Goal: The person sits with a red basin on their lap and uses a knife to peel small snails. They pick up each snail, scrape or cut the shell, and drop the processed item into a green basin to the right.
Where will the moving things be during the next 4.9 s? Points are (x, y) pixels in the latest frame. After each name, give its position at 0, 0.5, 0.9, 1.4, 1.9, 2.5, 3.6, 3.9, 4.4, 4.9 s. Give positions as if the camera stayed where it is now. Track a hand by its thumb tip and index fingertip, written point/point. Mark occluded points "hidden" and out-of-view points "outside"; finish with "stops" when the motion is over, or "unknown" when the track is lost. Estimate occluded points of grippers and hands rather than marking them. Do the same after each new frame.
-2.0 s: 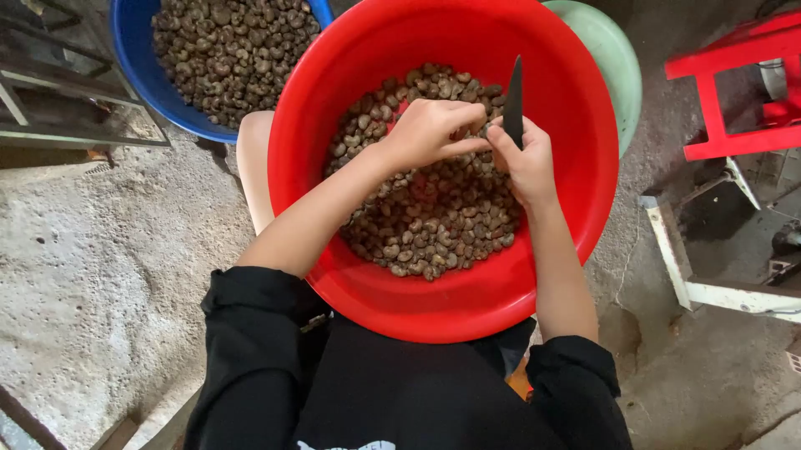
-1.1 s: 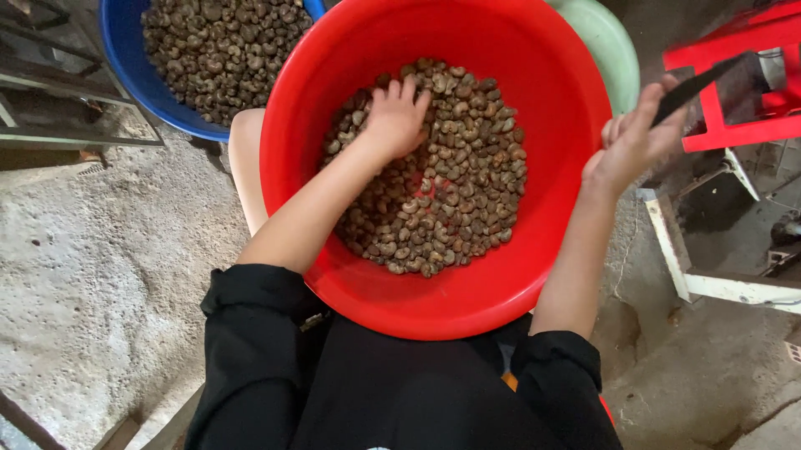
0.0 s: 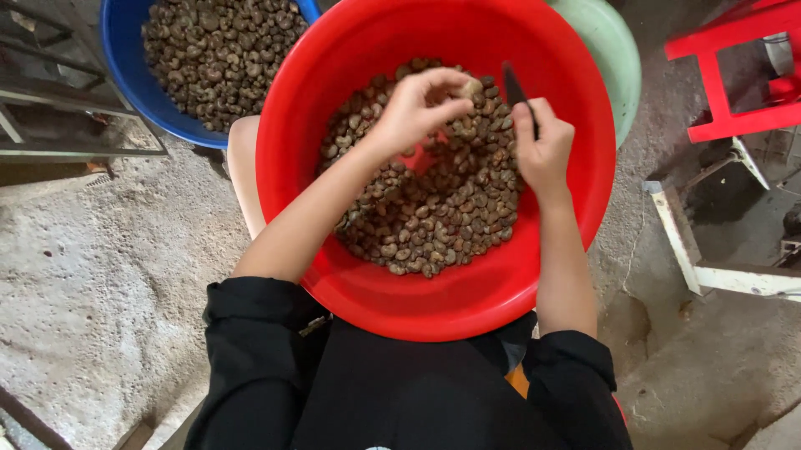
black knife: (517, 98) (502, 98) (492, 110) (486, 103) (504, 91) (489, 102) (501, 97) (502, 97) (660, 110) (648, 111)
small brown snail: (469, 89) (468, 88) (464, 74) (466, 81) (475, 116) (459, 83) (471, 99) (477, 117) hidden hidden
left hand: (473, 106)/(476, 85) (468, 104)/(468, 99) (458, 90)/(464, 100) (463, 93)/(461, 93) (472, 126)/(465, 108) (457, 94)/(452, 87) (469, 109)/(457, 112) (474, 127)/(467, 119) (479, 195)/(476, 175) (448, 269)/(464, 258)
right hand: (519, 108)/(514, 120) (507, 107)/(520, 131) (498, 117)/(506, 128) (495, 113)/(508, 133) (485, 111)/(482, 116) (494, 115)/(503, 135) (506, 110)/(509, 133) (489, 111)/(489, 116) (647, 79)/(673, 75) (642, 90)/(659, 71)

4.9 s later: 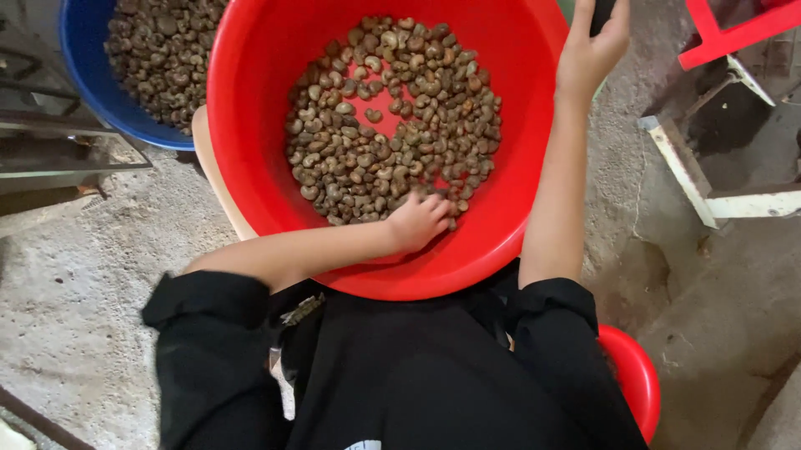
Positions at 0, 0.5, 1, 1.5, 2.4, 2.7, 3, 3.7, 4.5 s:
black knife: (602, 15) (480, 31) (432, 55) (437, 49) (463, 44) (470, 40) (448, 57) (453, 39) (457, 50)
small brown snail: hidden hidden (411, 46) (413, 48) (423, 65) (438, 61) (409, 36) (429, 66) (426, 70)
left hand: (436, 231)/(451, 218) (423, 72)/(436, 122) (404, 52)/(415, 47) (413, 59)/(421, 70) (422, 78)/(413, 65) (428, 71)/(430, 44) (409, 48)/(406, 23) (422, 70)/(428, 44) (416, 71)/(414, 93)
right hand: outside (471, 52)/(478, 73) (443, 77)/(443, 78) (454, 65)/(460, 82) (456, 58)/(455, 68) (450, 65)/(446, 64) (448, 69)/(455, 86) (447, 72)/(437, 75) (465, 63)/(470, 81)

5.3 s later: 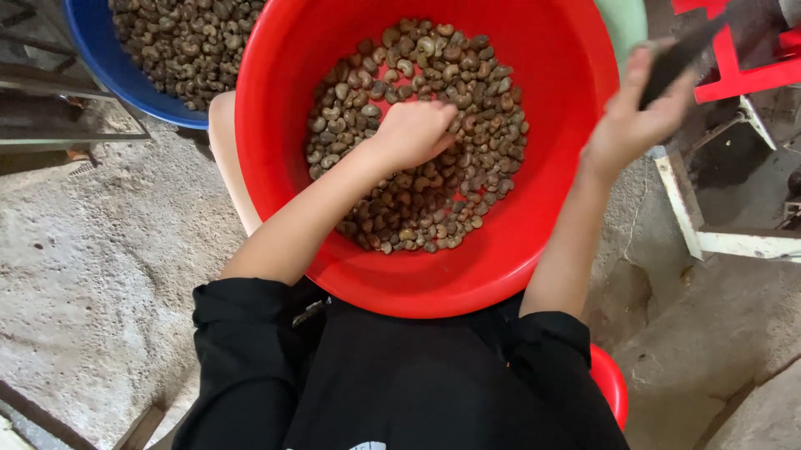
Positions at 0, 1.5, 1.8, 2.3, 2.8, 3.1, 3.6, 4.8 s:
black knife: (676, 60) (503, 84) (510, 77) (504, 82) (500, 101) (503, 74) (515, 101) (500, 79)
small brown snail: hidden (482, 80) (479, 71) (476, 88) (488, 101) (479, 76) (491, 102) (476, 76)
left hand: (452, 138)/(441, 127) (482, 86)/(485, 107) (477, 74)/(471, 101) (488, 96)/(457, 121) (480, 97)/(477, 134) (477, 78)/(474, 112) (483, 96)/(491, 129) (486, 82)/(465, 101)
right hand: (647, 54)/(658, 42) (486, 96)/(494, 85) (495, 91)/(504, 80) (511, 99)/(504, 89) (506, 115)/(510, 101) (512, 94)/(501, 94) (522, 109)/(513, 107) (506, 98)/(513, 89)

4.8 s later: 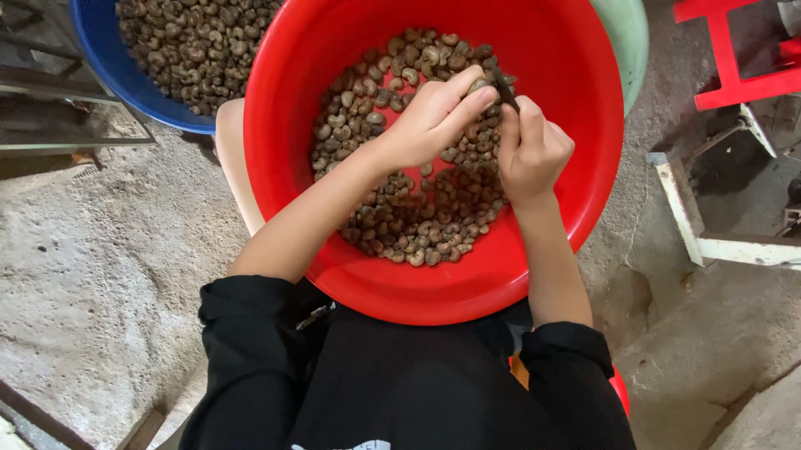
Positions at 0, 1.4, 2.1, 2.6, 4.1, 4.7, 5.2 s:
black knife: (504, 90) (531, 71) (501, 81) (516, 73) (542, 104) (661, 66) (674, 61)
small brown snail: (482, 89) (510, 100) (505, 127) (503, 115) (507, 127) hidden hidden
left hand: (491, 94)/(471, 112) (496, 115)/(497, 96) (505, 140)/(501, 118) (494, 125)/(499, 113) (500, 143)/(501, 130) (483, 109)/(469, 61) (424, 251)/(430, 238)
right hand: (510, 109)/(517, 100) (509, 98)/(511, 114) (496, 121)/(518, 93) (490, 111)/(523, 81) (515, 124)/(515, 138) (656, 58)/(661, 53) (670, 57)/(658, 73)

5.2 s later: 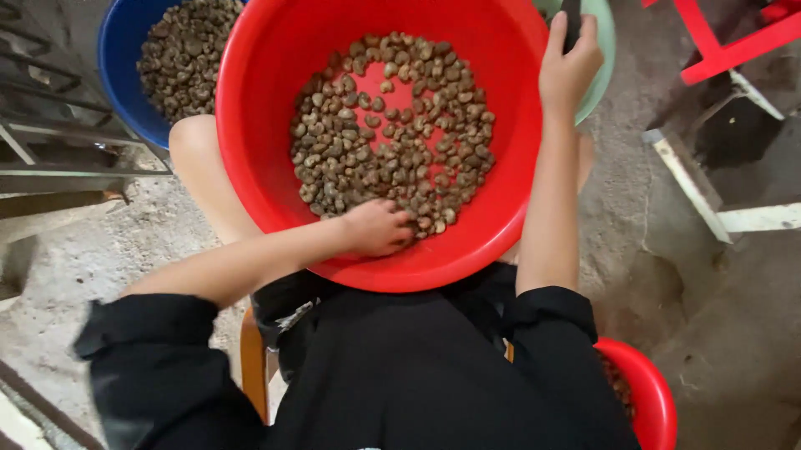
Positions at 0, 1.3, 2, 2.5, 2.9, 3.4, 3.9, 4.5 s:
black knife: (571, 20) (430, 46) (423, 58) (429, 61) (431, 80) (436, 51) (448, 61) (421, 66)
small brown snail: hidden hidden (386, 57) (384, 54) (393, 57) (421, 85) (419, 77) (397, 78)
left hand: (405, 248)/(409, 235) (358, 99)/(352, 76) (384, 68)/(386, 47) (383, 65)/(386, 45) (391, 72)/(390, 47) (403, 78)/(412, 66) (409, 84)/(419, 81) (410, 90)/(383, 106)
right hand: (564, 17)/(562, 34) (424, 64)/(429, 71) (436, 71)/(448, 85) (441, 74)/(456, 87) (435, 84)/(444, 97) (433, 78)/(417, 83) (421, 85)/(439, 80) (433, 81)/(434, 94)

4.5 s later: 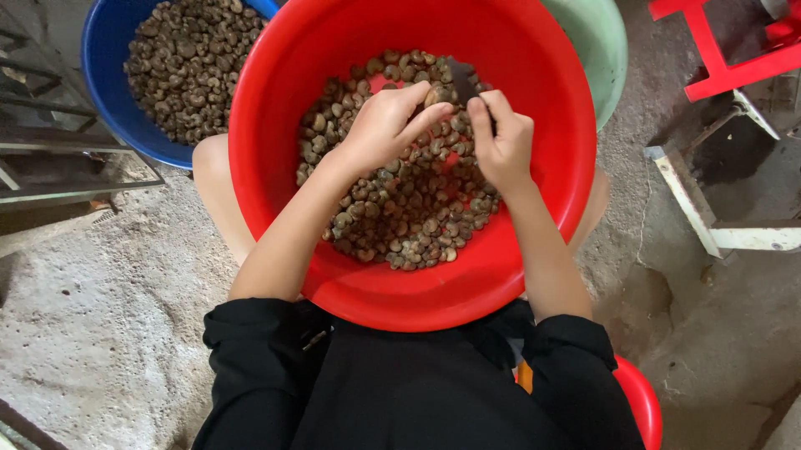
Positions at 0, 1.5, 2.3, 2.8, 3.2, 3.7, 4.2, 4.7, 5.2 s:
black knife: (464, 85) (473, 83) (481, 88) (449, 78) (452, 79) (664, 58) (504, 67) (488, 71) (485, 71)
small brown snail: (438, 95) (449, 109) hidden hidden hidden hidden hidden hidden hidden
small brown snail: hidden hidden (444, 94) (431, 76) (455, 99) hidden hidden hidden hidden
left hand: (450, 109)/(418, 122) (453, 115)/(426, 112) (449, 108)/(435, 125) (434, 93)/(412, 104) (441, 107)/(428, 111) (389, 152)/(410, 134) (405, 144)/(428, 118) (438, 173)/(443, 169) (435, 165)/(462, 148)
right hand: (475, 103)/(473, 114) (462, 105)/(466, 104) (474, 102)/(475, 106) (461, 96)/(478, 117) (441, 104)/(451, 112) (618, 42)/(688, 42) (489, 79)/(497, 85) (478, 87)/(492, 97) (475, 87)/(486, 95)

